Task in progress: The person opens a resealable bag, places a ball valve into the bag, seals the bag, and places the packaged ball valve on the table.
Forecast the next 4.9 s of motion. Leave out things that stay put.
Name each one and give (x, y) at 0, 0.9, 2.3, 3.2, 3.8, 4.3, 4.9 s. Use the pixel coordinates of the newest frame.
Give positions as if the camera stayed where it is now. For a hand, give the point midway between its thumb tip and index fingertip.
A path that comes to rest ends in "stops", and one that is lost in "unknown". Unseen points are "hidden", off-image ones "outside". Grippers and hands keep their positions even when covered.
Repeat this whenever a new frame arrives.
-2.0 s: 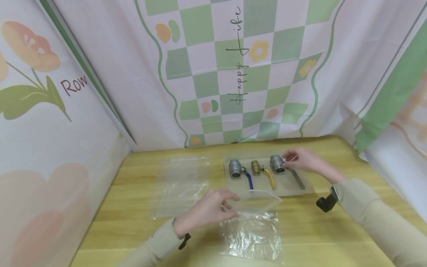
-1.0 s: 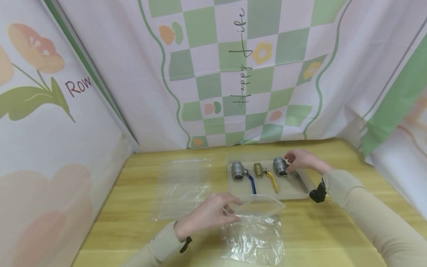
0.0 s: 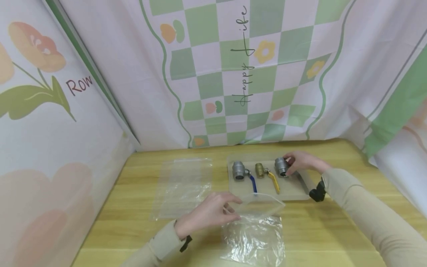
large steel ball valve with gray handle: (284, 168) (282, 168) (281, 168) (283, 167) (285, 157) (277, 154) (267, 161)
right hand: (294, 166) (290, 168) (287, 167) (288, 162) (290, 152) (283, 148) (274, 154)

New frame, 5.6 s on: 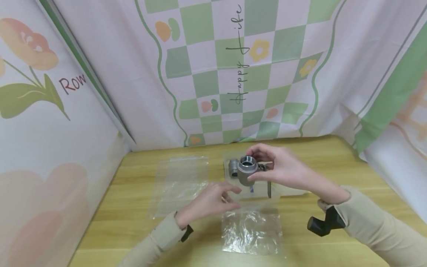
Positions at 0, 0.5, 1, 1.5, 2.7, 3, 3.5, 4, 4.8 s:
large steel ball valve with gray handle: (250, 171) (249, 182) (249, 188) (249, 193) (248, 207) (245, 210) (243, 214) stops
right hand: (255, 168) (256, 181) (255, 188) (255, 193) (259, 209) (259, 211) (254, 209) (256, 198) (271, 204)

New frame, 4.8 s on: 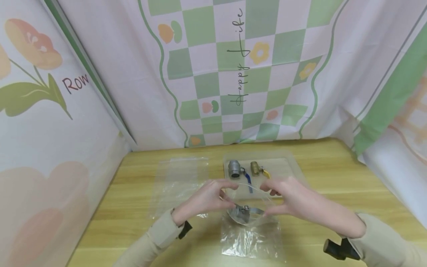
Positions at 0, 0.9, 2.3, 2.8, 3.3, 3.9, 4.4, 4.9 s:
large steel ball valve with gray handle: (241, 214) (241, 213) (240, 215) (241, 215) (241, 216) (242, 221) stops
left hand: (245, 197) (243, 203) (230, 192) (231, 192) (237, 194) (235, 188) (234, 182) (233, 181)
right hand: (270, 204) (280, 200) (286, 194) (285, 191) (283, 194) (286, 188) (288, 183) (283, 184)

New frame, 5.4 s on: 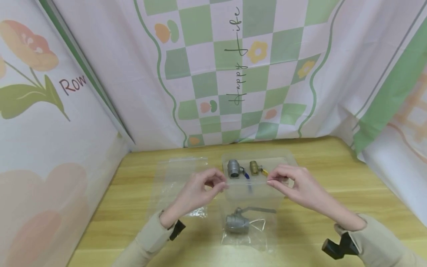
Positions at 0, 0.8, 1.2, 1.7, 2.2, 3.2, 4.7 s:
left hand: (236, 185) (239, 186) (244, 187) (247, 186) (247, 186) (248, 188) (227, 184)
right hand: (276, 184) (271, 184) (268, 183) (265, 184) (261, 186) (257, 187) (281, 182)

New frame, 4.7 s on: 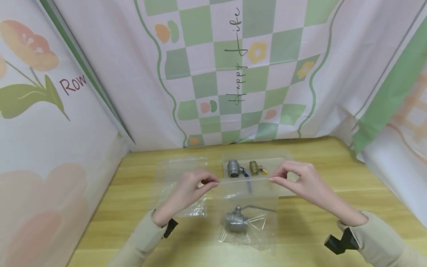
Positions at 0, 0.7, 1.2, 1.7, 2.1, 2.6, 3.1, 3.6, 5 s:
large steel ball valve with gray handle: (238, 220) (238, 222) (237, 222) (235, 222) (235, 223) (239, 228) (247, 233) (256, 236) (291, 228)
clear resealable plastic bag: (248, 213) (249, 214) (247, 214) (245, 209) (245, 208) (248, 209) (253, 210) (261, 211) (300, 204)
left hand: (227, 184) (229, 183) (227, 183) (224, 177) (223, 173) (226, 170) (231, 169) (234, 172) (205, 186)
right hand: (281, 181) (279, 195) (273, 211) (269, 207) (271, 208) (275, 211) (283, 213) (293, 215) (332, 210)

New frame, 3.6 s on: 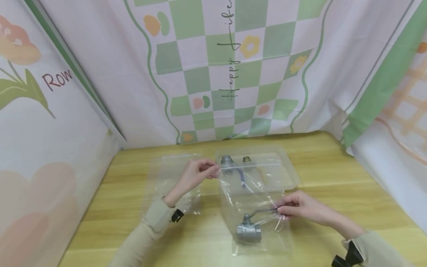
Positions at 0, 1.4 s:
large steel ball valve with gray handle: (250, 231) (284, 222)
clear resealable plastic bag: (255, 206) (293, 199)
left hand: (227, 169) (199, 184)
right hand: (286, 209) (323, 204)

